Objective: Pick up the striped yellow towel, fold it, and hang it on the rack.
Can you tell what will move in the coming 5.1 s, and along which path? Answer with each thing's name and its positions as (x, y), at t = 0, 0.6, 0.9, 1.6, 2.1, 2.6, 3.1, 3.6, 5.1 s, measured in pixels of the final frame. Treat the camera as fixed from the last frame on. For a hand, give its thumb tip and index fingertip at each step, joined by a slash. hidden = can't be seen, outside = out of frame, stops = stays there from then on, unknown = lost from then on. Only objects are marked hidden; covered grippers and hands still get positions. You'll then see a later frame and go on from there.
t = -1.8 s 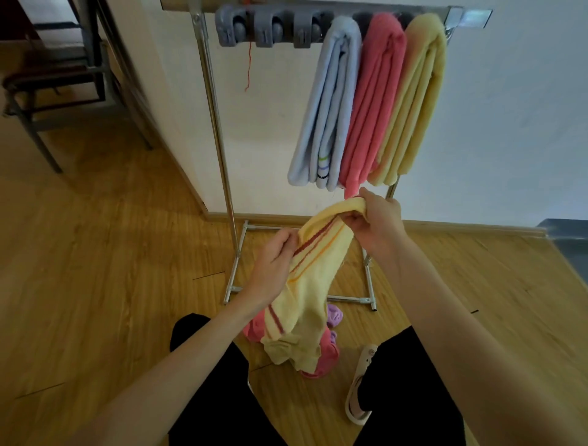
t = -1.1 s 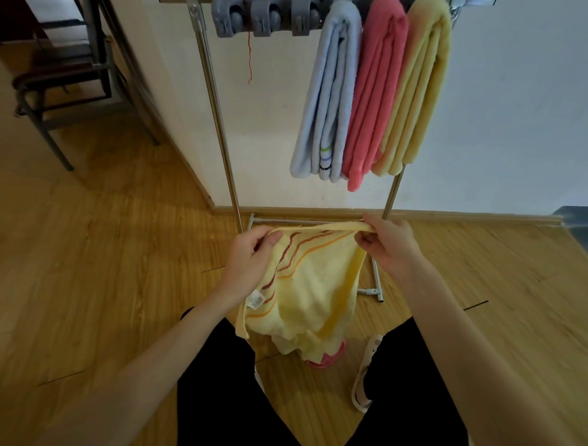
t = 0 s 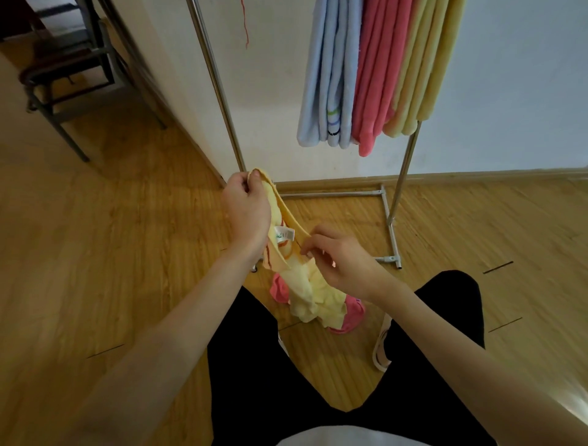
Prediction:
striped yellow towel: (289, 257) (289, 258) (304, 244) (337, 232) (330, 255) (333, 247) (329, 241) (330, 228) (308, 211)
left hand: (251, 169)/(263, 178) (242, 167)/(252, 171) (248, 157)/(252, 163) (290, 164)/(312, 155) (302, 225)/(336, 223) (324, 198)/(323, 202) (342, 158)/(327, 165) (344, 134)/(332, 134) (327, 185)/(325, 191)
right hand: (314, 252)/(302, 253) (312, 239)/(315, 236) (351, 180)/(353, 175) (379, 146)/(377, 137) (360, 154)/(351, 142) (361, 156)/(354, 151) (348, 152)/(342, 146) (348, 143)/(347, 127) (371, 232)/(371, 223)

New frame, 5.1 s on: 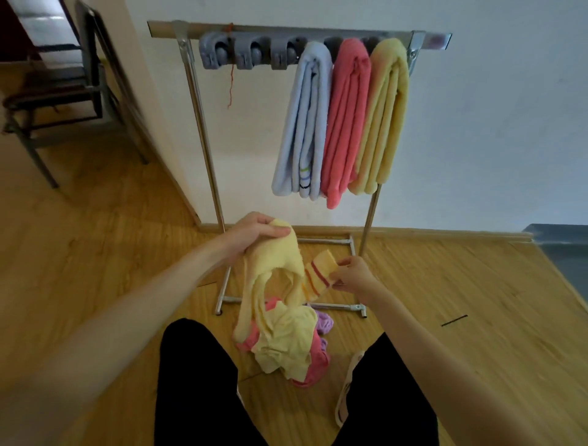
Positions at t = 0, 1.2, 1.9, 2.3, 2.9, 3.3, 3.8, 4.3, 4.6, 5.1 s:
striped yellow towel: (274, 256) (261, 128) (270, 89) (253, 97) (266, 112) (275, 129) (254, 139) (265, 154) (268, 136) (268, 136)
left hand: (291, 233)/(290, 239) (248, 132)/(259, 147) (243, 43)/(249, 25) (247, 61)/(264, 39) (268, 110)/(260, 95) (270, 148)/(263, 146) (228, 154)/(224, 152) (262, 188)/(258, 184) (260, 262)/(259, 252) (268, 338)/(269, 337)
right hand: (332, 279)/(332, 270) (315, 139)/(313, 126) (288, 64)/(285, 26) (291, 102)/(293, 57) (287, 120)/(292, 88) (293, 134)/(290, 125) (277, 142)/(281, 135) (280, 179)/(286, 168) (298, 261)/(299, 247) (298, 348)/(296, 339)

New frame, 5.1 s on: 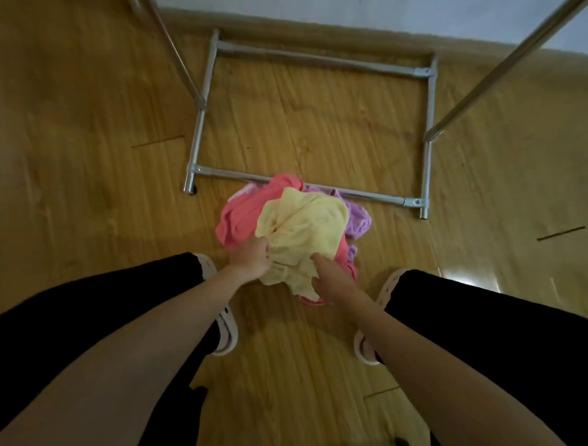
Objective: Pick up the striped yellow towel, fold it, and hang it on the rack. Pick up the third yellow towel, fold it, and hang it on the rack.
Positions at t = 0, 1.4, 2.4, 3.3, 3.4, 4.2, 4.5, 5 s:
plain yellow towel: (299, 239) (315, 316) hidden hidden hidden hidden hidden hidden
left hand: (266, 257)/(269, 255) (309, 269)/(293, 277) unknown
right hand: (315, 277)/(313, 258) (372, 292)/(374, 301) unknown

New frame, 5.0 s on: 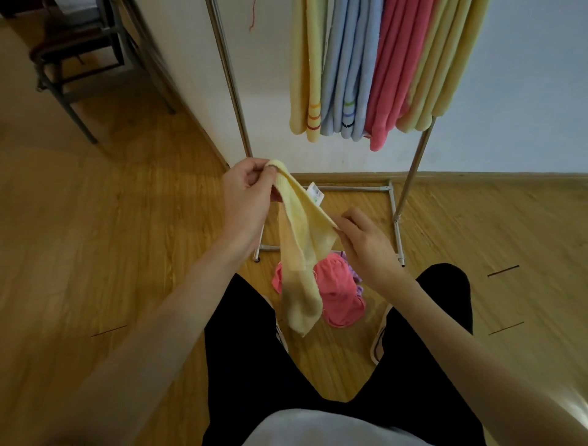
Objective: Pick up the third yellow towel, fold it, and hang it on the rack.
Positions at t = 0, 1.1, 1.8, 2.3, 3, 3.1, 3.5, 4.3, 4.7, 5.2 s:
plain yellow towel: (301, 244) (312, 224) (353, 242) (347, 257) (339, 238) (338, 239) (341, 238) (338, 217) (340, 195) (318, 220)
left hand: (270, 167)/(279, 165) (265, 145)/(262, 143) (297, 192)/(312, 179) (313, 239)/(353, 229) (346, 180)/(336, 182) (353, 173)/(338, 174) (354, 164)/(340, 167) (341, 198)/(314, 135) (337, 240)/(330, 233) (334, 192)/(330, 201)
right hand: (338, 225)/(331, 216) (365, 183)/(367, 184) (394, 165)/(392, 155) (379, 168)/(371, 163) (365, 163)/(368, 159) (362, 162)/(363, 157) (367, 161)/(358, 158) (359, 136)/(359, 124) (378, 91)/(380, 83) (387, 233)/(395, 220)

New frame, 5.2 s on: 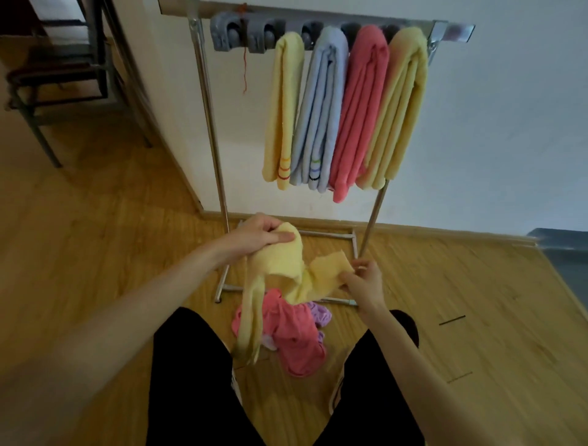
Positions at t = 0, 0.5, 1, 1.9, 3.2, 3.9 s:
plain yellow towel: (280, 262) (271, 274) (292, 253) (293, 51) (299, 93) (301, 111)
left hand: (295, 237)/(292, 245) (299, 247)/(302, 253) (271, 244)/(262, 252) (254, 51)/(273, 43) (271, 105)/(259, 62) (280, 157)/(275, 144)
right hand: (342, 278)/(350, 267) (308, 239)/(289, 242) (336, 227)/(344, 236) (347, 42)/(324, 53) (304, 114)/(299, 84) (304, 155)/(301, 126)

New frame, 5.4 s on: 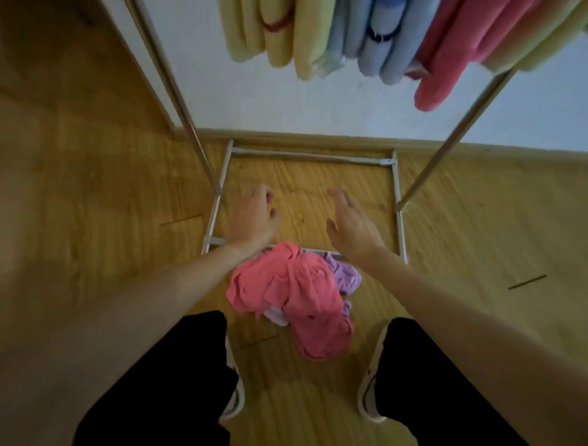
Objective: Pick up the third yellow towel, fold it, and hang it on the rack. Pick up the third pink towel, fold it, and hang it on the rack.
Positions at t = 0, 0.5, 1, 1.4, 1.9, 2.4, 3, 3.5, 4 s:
pink towel: (285, 283) (285, 283) (286, 275) (284, 273) (287, 291) (337, 427) hidden hidden hidden
left hand: (275, 208)/(272, 197) (292, 316)/(291, 309) (275, 297)/(267, 294) (264, 291)/(258, 292) (246, 277)/(239, 277) (243, 263)/(237, 256) unknown
right hand: (336, 219)/(331, 189) (336, 324)/(330, 310) (308, 309)/(318, 288) (312, 300)/(312, 288) (332, 288)/(322, 272) (463, 323)/(432, 304) unknown

